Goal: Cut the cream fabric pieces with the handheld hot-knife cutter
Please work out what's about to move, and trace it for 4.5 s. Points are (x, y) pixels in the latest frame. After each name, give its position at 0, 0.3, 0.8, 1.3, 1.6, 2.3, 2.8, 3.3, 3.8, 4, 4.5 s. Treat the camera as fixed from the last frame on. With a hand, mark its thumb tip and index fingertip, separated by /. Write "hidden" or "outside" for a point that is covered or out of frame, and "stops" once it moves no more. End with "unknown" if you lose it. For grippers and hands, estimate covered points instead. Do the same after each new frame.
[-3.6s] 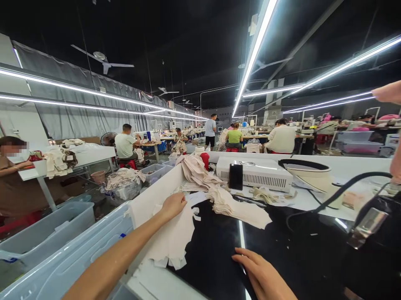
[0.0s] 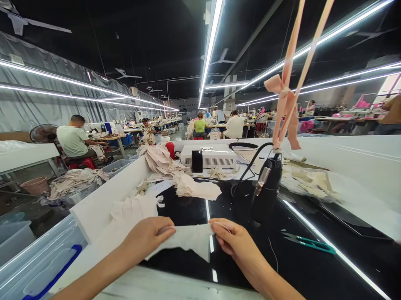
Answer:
black handheld hot-knife cutter: (266, 188) (266, 188) (266, 188) (266, 188) (261, 185) (242, 182) (236, 181) (236, 181) (237, 181) stops
cream fabric piece: (185, 239) (183, 249) (196, 260) (197, 268) (199, 264) (209, 272) (208, 273) (206, 273) (205, 271) (205, 272) (205, 274)
left hand: (173, 231)/(170, 238) (174, 254)/(161, 261) (207, 263)/(207, 264) (223, 275)/(223, 273) (225, 275)/(224, 273) (229, 259)/(233, 273) (234, 259)/(233, 270) (233, 260)/(229, 268) (234, 256)/(228, 266) (234, 258)/(228, 268) (234, 261)/(231, 267)

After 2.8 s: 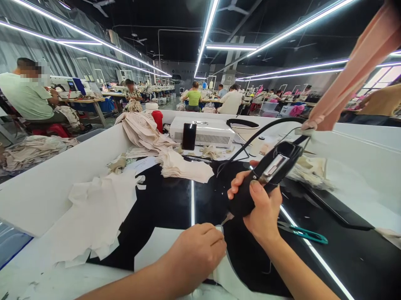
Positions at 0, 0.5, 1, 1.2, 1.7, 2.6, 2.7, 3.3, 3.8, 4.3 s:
black handheld hot-knife cutter: (266, 177) (268, 178) (269, 177) (268, 178) (278, 175) (267, 180) (267, 180) (266, 182) (280, 183) (340, 215)
cream fabric piece: (191, 260) (189, 260) (188, 260) (188, 261) (188, 261) (188, 261) (188, 261) (188, 260) (189, 260) (182, 236)
left hand: (220, 246)/(218, 256) (219, 247)/(214, 254) (222, 246)/(213, 254) (220, 246)/(213, 255) (220, 248)/(216, 253) (210, 244)/(215, 248) (210, 244)/(215, 247) (211, 242)/(217, 243) (211, 241)/(213, 251) (201, 223)/(206, 217)
right hand: (247, 178)/(250, 169) (243, 182)/(248, 172) (243, 183)/(247, 170) (243, 182)/(247, 170) (251, 180)/(253, 169) (239, 183)/(246, 172) (238, 183)/(246, 172) (236, 185)/(244, 173) (244, 183)/(251, 172) (278, 201)/(280, 187)

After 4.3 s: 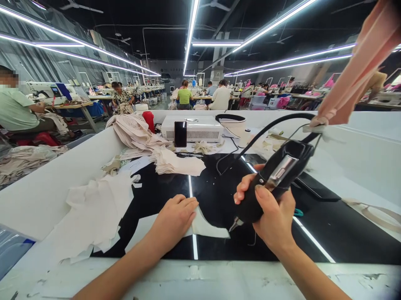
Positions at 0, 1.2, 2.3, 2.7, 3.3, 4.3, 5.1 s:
black handheld hot-knife cutter: (276, 180) (265, 179) (263, 178) (261, 178) (262, 179) (278, 184) (259, 176)
cream fabric piece: (179, 226) (169, 228) (170, 229) (168, 228) (169, 229) (173, 227) (175, 226)
left hand: (195, 213)/(200, 207) (223, 253)/(221, 233) (223, 254)/(221, 233) (222, 250)/(220, 232) (223, 250)/(221, 232) (215, 241)/(216, 236) (218, 245)/(215, 236)
right hand: (251, 181)/(255, 171) (243, 181)/(249, 171) (241, 180)/(248, 169) (241, 179)/(247, 170) (240, 179)/(247, 169) (250, 186)/(256, 175) (234, 179)/(242, 169)

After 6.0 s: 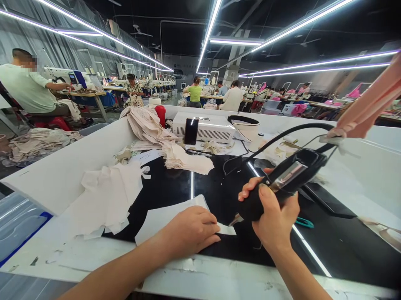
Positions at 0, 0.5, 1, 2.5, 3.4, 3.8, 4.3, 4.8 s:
black handheld hot-knife cutter: (282, 182) (280, 188) (289, 188) (265, 173) (252, 171) (251, 176) (252, 181) (259, 179)
cream fabric piece: (179, 219) (179, 220) (179, 220) (191, 227) stops
left hand: (221, 240)/(217, 235) (221, 241)/(219, 234) (221, 240)/(218, 234) (209, 228)/(215, 215) (208, 229)/(210, 218) (210, 231)/(211, 219) (211, 239)/(217, 218) (214, 239)/(213, 220)
right hand: (258, 181)/(266, 174) (252, 188)/(260, 178) (261, 189)/(269, 178) (249, 172)/(254, 170) (237, 173)/(244, 175) (234, 178)/(241, 178) (235, 182)/(240, 175) (241, 178)/(246, 175)

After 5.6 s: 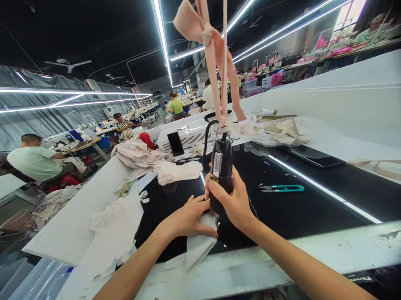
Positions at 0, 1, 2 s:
black handheld hot-knife cutter: (221, 174) (224, 175) (247, 178)
cream fabric piece: (200, 237) (205, 236) (211, 238)
left hand: (219, 240)/(220, 216) (206, 233)/(208, 231) (207, 219)/(218, 218)
right hand: (206, 179)/(212, 173) (208, 181)/(216, 176) (227, 188)/(232, 173)

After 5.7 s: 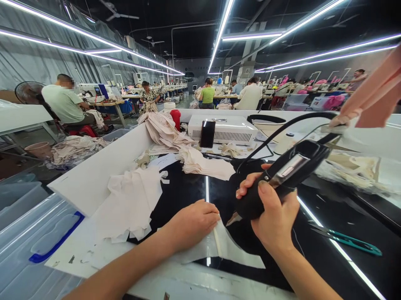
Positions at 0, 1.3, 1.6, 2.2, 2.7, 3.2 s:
black handheld hot-knife cutter: (283, 178) (273, 185) (280, 187) (311, 195) (337, 215) (331, 208)
cream fabric piece: hidden (206, 238) (206, 239) (205, 237) (195, 234) (196, 234)
right hand: (254, 178)/(261, 174) (245, 184)/(254, 186) (251, 186)/(259, 182) (272, 194)/(280, 181) (295, 213)/(298, 197) (294, 206)/(296, 193)

